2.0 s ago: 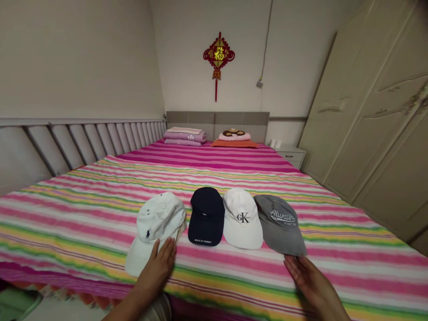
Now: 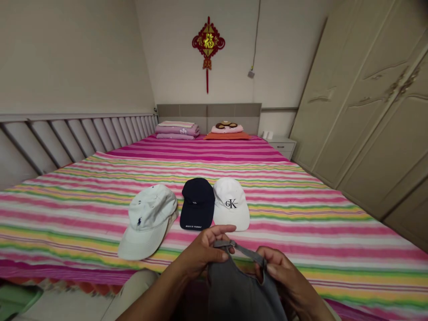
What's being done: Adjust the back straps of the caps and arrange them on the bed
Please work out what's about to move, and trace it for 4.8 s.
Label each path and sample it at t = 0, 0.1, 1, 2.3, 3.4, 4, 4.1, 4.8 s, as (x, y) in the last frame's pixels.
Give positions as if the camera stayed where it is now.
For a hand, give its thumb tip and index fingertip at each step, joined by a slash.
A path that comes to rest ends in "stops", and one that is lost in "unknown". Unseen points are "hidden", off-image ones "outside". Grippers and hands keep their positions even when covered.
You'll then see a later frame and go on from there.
gray cap with Always lettering: (241, 287) (241, 289) (246, 301) (237, 304) (233, 305) (233, 306) (233, 306) (233, 301)
left hand: (230, 260)/(235, 229) (233, 265)/(238, 235) (241, 263)/(241, 266) (239, 258)/(236, 261) (239, 268)/(235, 270) (234, 259)/(236, 268) stops
right hand: (266, 265)/(257, 268) (259, 266)/(253, 270) (248, 257)/(252, 263) (243, 251)/(238, 262) (242, 269)/(235, 268) (243, 262)/(238, 269) (244, 261)/(241, 269) (242, 259)/(239, 265)

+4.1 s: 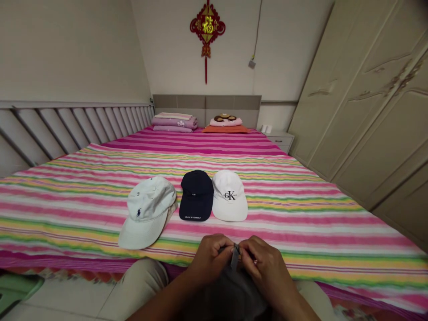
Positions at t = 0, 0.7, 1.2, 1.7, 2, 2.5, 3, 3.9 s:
gray cap with Always lettering: (233, 289) (233, 285) (230, 284) (233, 284) (232, 285) (228, 280) (212, 268) (89, 253)
left hand: (233, 247)/(236, 255) (235, 247)/(236, 257) (232, 247)/(230, 252) (233, 245)/(231, 254) (231, 247)/(233, 258) (227, 248)/(229, 238) (192, 216)/(195, 215) (81, 187)/(89, 185)
right hand: (243, 248)/(240, 255) (240, 246)/(238, 252) (238, 254)/(228, 247) (240, 243)/(238, 251) (239, 235)/(237, 245) (234, 237)/(238, 246) (250, 222)/(253, 231) (166, 207)/(167, 219)

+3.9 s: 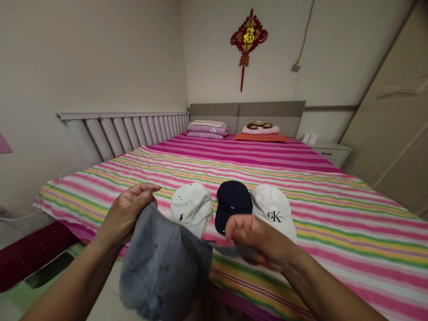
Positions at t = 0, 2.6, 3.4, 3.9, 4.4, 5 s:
gray cap with Always lettering: (167, 264) (186, 214) stops
navy baseball cap: (233, 202) (233, 202) (233, 202) (237, 209) (265, 258) (296, 306)
left hand: (155, 191)/(156, 188) (177, 198)/(176, 201) (204, 259)/(205, 257) (216, 234)/(224, 237) (239, 244)/(241, 237) (259, 268)/(262, 257)
right hand: (235, 229)/(229, 240) (204, 212)/(201, 215) (247, 235)/(251, 239) (247, 229)/(251, 229) (312, 299)/(280, 271) (343, 307)/(319, 274)

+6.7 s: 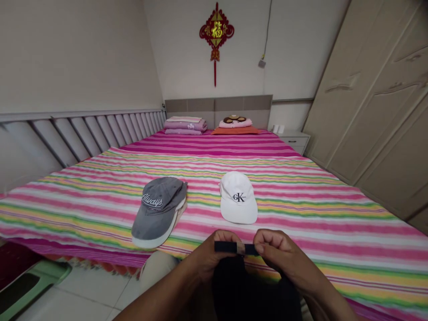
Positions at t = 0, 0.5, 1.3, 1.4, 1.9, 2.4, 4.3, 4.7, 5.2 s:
navy baseball cap: (251, 289) (236, 274) (184, 249) (166, 244) (157, 198) (159, 204) stops
white CK cap: (238, 197) (238, 197) (238, 197) (238, 197) (238, 197) (238, 197) (230, 195) (218, 216) (229, 246)
left hand: (242, 255)/(240, 249) (218, 228)/(218, 230) (153, 263)/(167, 245) (143, 237)/(153, 224) (145, 178)/(145, 176) (149, 188)/(150, 184) (162, 238)/(158, 223) (189, 234)/(202, 233) (207, 237)/(208, 229)
right hand: (253, 242)/(261, 254) (262, 216)/(264, 226) (204, 194)/(207, 194) (197, 189)/(199, 189) (184, 168)/(182, 169) (186, 183)/(184, 184) (238, 199)/(237, 198) (234, 222)/(228, 213) (259, 253)/(244, 243)

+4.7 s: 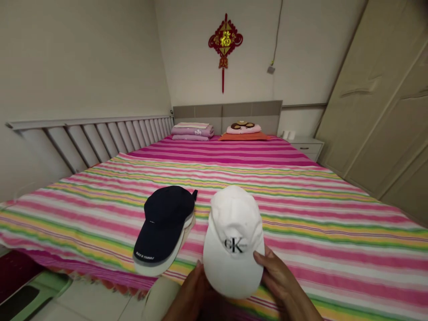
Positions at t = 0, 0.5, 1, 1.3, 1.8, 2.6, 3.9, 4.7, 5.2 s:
white CK cap: (234, 242) (252, 290) outside outside outside outside (233, 314) (156, 228) (163, 221)
left hand: (199, 262)/(214, 260) (223, 272)/(223, 260) (228, 271)/(225, 258) (251, 294)/(245, 283) (255, 297)/(256, 292) (259, 301)/(249, 288) (203, 255)/(205, 255) (140, 194)/(146, 181) unknown
right hand: (254, 253)/(245, 238) (293, 303)/(270, 283) (300, 307)/(282, 294) (283, 294)/(285, 305) (274, 289)/(281, 301) (275, 284)/(284, 297) (262, 270)/(259, 269) (185, 183)/(183, 184) (192, 190)/(191, 191)

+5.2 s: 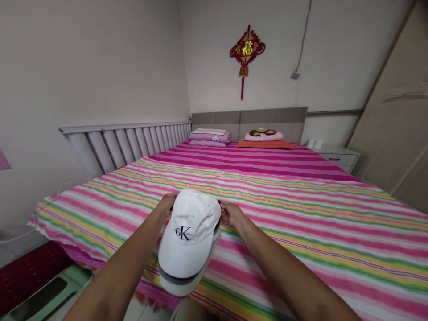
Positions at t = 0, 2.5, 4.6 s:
white CK cap: (189, 231) (200, 234) (210, 224)
right hand: (219, 200)/(216, 201) (223, 230)/(221, 233) unknown

